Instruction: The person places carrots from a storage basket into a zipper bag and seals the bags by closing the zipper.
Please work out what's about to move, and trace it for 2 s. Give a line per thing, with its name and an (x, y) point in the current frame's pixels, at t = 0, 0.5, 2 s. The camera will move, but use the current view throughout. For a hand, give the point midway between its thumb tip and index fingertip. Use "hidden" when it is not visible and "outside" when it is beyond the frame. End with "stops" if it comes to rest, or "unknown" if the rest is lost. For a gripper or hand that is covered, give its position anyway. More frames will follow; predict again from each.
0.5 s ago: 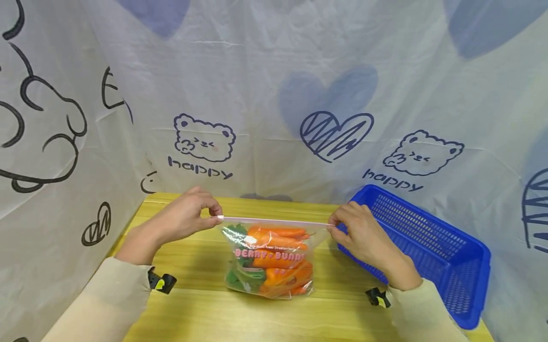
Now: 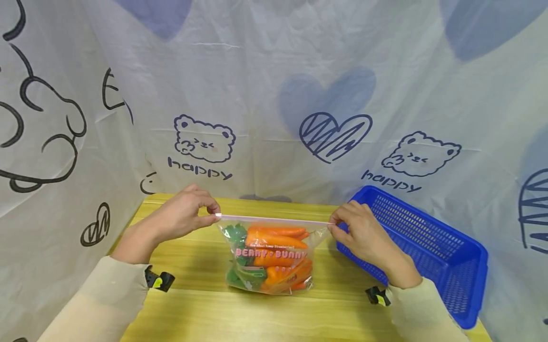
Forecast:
right hand: (327, 224) (325, 223) (308, 214)

